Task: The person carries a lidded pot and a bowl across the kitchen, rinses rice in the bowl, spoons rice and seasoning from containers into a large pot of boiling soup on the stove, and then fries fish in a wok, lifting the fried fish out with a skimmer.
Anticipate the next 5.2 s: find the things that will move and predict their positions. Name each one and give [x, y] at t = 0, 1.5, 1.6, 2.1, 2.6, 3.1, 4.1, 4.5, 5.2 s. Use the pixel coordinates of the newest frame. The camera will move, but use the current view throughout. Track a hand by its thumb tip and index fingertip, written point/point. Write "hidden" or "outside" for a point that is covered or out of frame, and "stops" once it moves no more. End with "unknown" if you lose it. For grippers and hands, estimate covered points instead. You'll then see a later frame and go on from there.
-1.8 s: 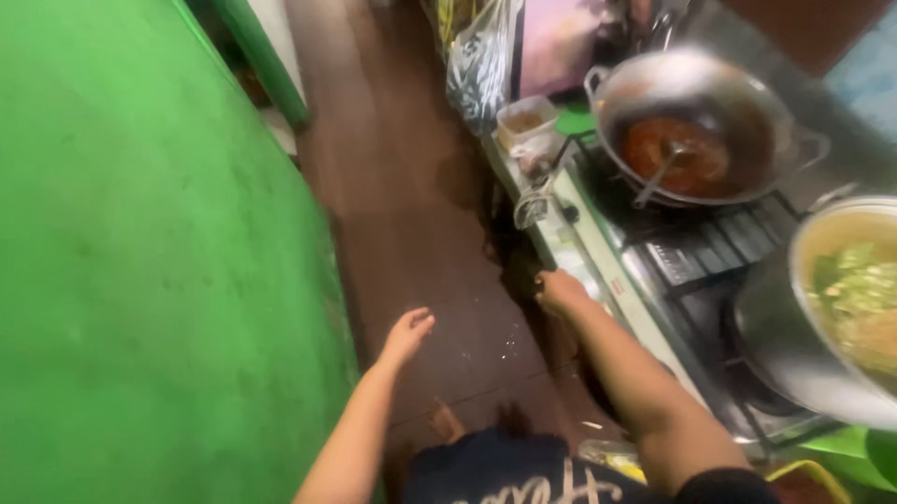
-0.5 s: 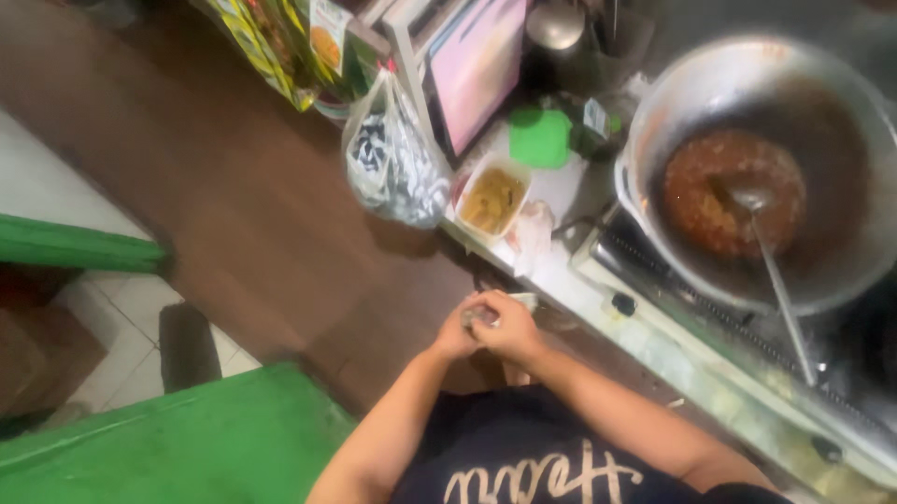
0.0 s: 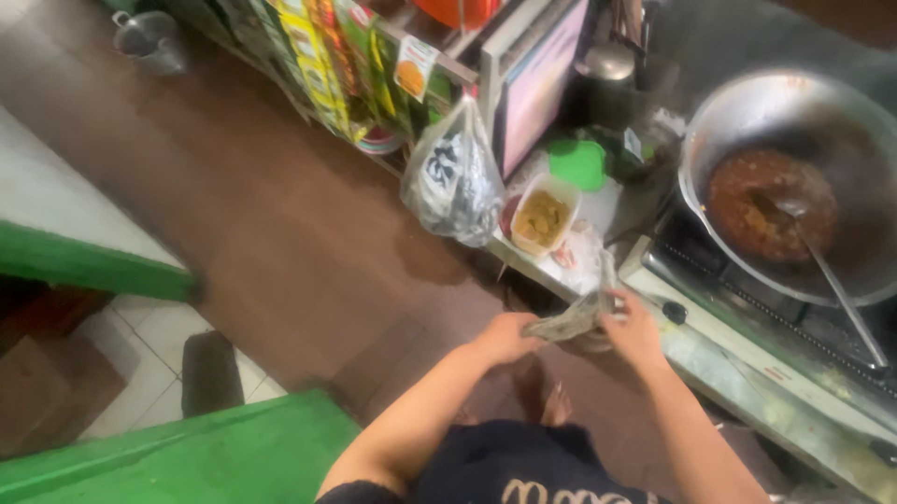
grey-beige rag: [575, 322] outside outside outside outside outside outside outside outside
left hand: [552, 340]/[548, 324] outside outside outside outside outside outside outside outside
right hand: [598, 318]/[606, 290] outside outside outside outside outside outside outside outside

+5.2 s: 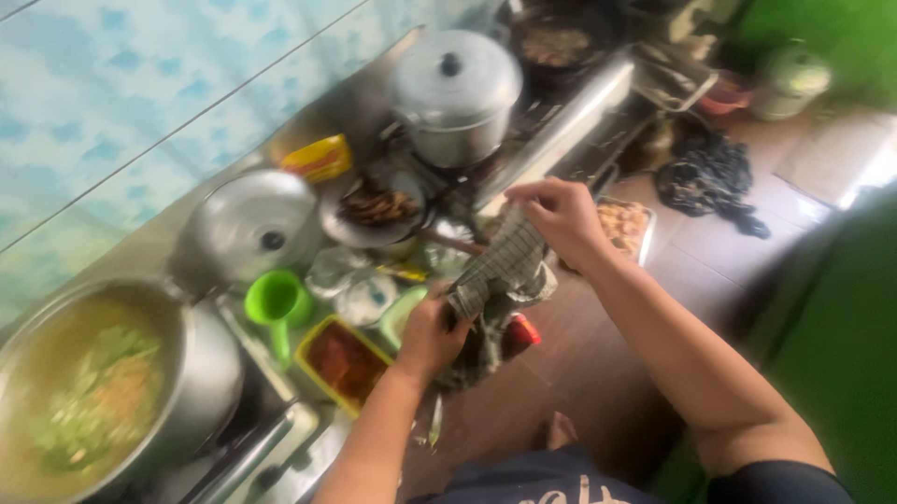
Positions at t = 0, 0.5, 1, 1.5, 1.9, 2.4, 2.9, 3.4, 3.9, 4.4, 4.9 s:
grey-beige rag: [469, 350] [687, 268] [703, 173] [772, 70] [724, 4] outside outside outside outside outside outside
checked grey cloth: [507, 260] [721, 218] [786, 149] [896, 22] outside outside outside outside outside outside outside
left hand: [474, 312]/[472, 297] [697, 248]/[707, 239] [720, 169]/[729, 163] [780, 66]/[775, 60] outside outside outside outside outside outside outside
right hand: [524, 204]/[509, 190] [721, 248]/[695, 197] [800, 173]/[782, 155] outside outside outside outside outside outside outside outside

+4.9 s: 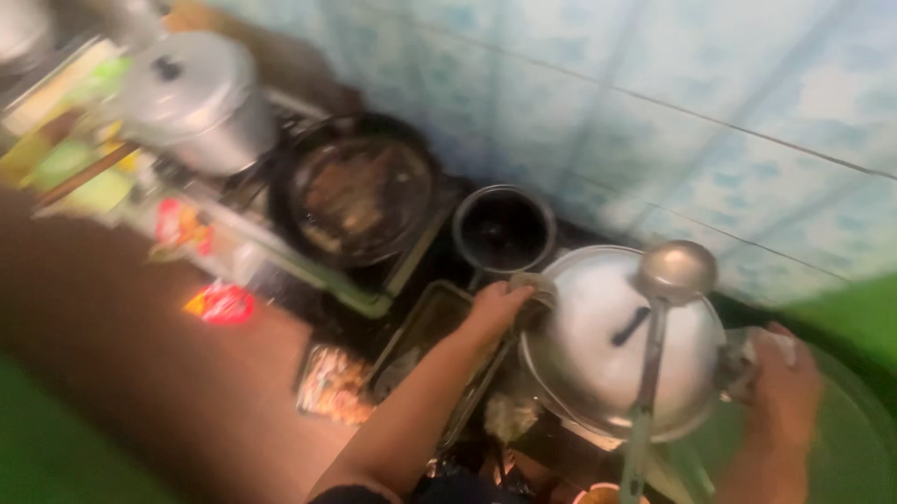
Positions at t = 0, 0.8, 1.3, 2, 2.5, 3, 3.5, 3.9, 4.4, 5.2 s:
grey-beige rag: [533, 294] [295, 359] [100, 426] outside outside outside outside outside outside outside
checked grey cloth: [750, 358] [497, 307] [299, 279] [105, 242] [7, 196] outside outside outside outside outside
lidded aluminium pot with ladle: [624, 343] [409, 346] [232, 358] [73, 324] outside outside outside outside outside outside
left hand: [530, 287]/[532, 292] [283, 360]/[300, 356] [87, 428]/[107, 418] outside outside outside outside outside outside outside
right hand: [761, 337]/[770, 328] [494, 283]/[498, 268] [276, 260]/[280, 250] [82, 231]/[96, 226] outside outside outside outside outside outside

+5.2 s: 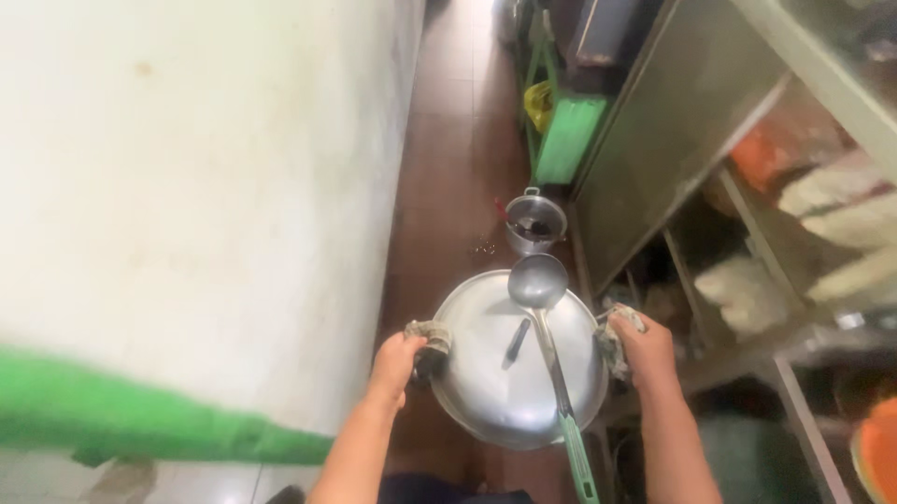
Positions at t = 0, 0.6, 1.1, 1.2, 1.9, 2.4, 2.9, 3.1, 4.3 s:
grey-beige rag: [429, 346] [426, 188] [436, 110] [439, 97] [444, 18] outside outside outside outside
checked grey cloth: [615, 340] [568, 192] [557, 112] [553, 97] [537, 11] outside outside outside outside
lidded aluminium pot with ladle: [517, 357] [491, 199] [491, 117] [490, 101] [487, 19] outside outside outside outside
left hand: [422, 342]/[428, 341] [420, 179]/[425, 181] [431, 105]/[436, 109] [434, 90]/[438, 92] [439, 11]/[442, 16] outside outside outside outside
right hand: [614, 323]/[616, 316] [568, 175]/[571, 176] [556, 102]/[558, 111] [552, 77]/[555, 81] [532, 5]/[540, 12] outside outside outside outside

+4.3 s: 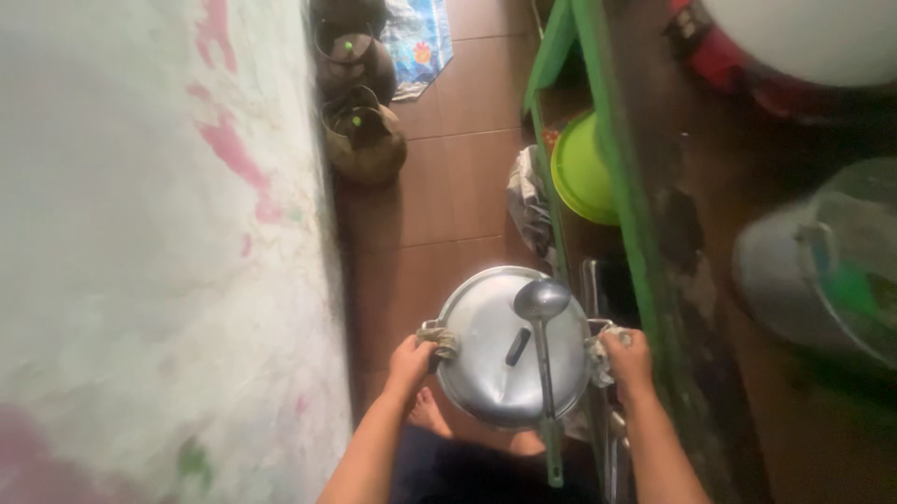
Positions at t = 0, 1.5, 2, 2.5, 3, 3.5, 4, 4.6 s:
grey-beige rag: [437, 343] [442, 317] [412, 311] [570, 246] [707, 199] [716, 207] [638, 226] [607, 226]
checked grey cloth: [605, 354] [559, 315] [561, 309] [698, 357] [866, 333] outside outside outside
lidded aluminium pot with ladle: [513, 347] [494, 311] [500, 284] stops
left hand: [432, 344]/[433, 344] [439, 318]/[436, 319] [407, 306]/[404, 317] [548, 237]/[554, 243] [718, 202]/[690, 222] [736, 225]/[711, 214] [634, 233]/[632, 223] [601, 229]/[602, 226]
right hand: [604, 333]/[614, 330] [555, 302]/[566, 297] [557, 316]/[567, 302] [734, 354]/[740, 346] [877, 299]/[863, 305] outside outside outside

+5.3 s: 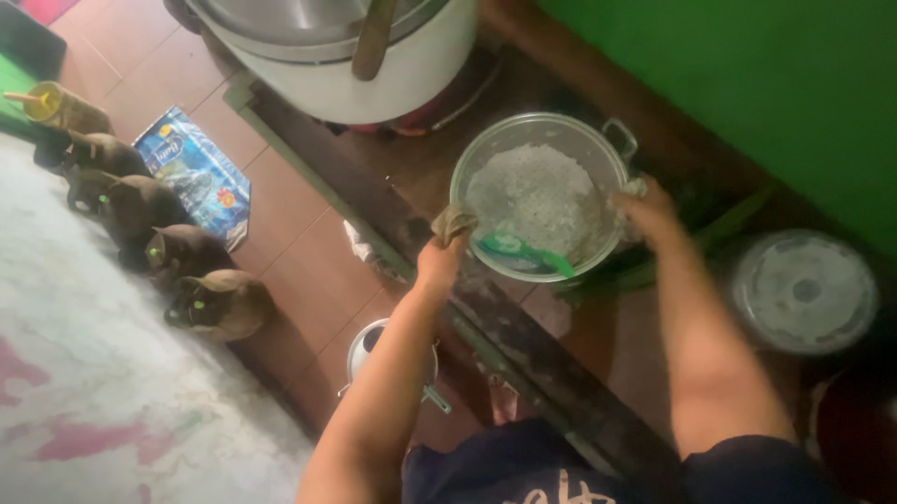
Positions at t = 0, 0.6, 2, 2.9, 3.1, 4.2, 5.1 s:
grey-beige rag: [453, 225] [422, 272] outside outside outside outside hidden
checked grey cloth: [631, 203] [630, 276] outside outside outside hidden hidden
open metal rice steamer pot with plastic scoops: [540, 197] [528, 262] outside outside outside outside hidden
left hand: [461, 236]/[457, 243] [434, 288]/[434, 291] outside outside outside outside unknown
right hand: [612, 195]/[642, 167] [616, 276]/[654, 234] outside outside outside unknown

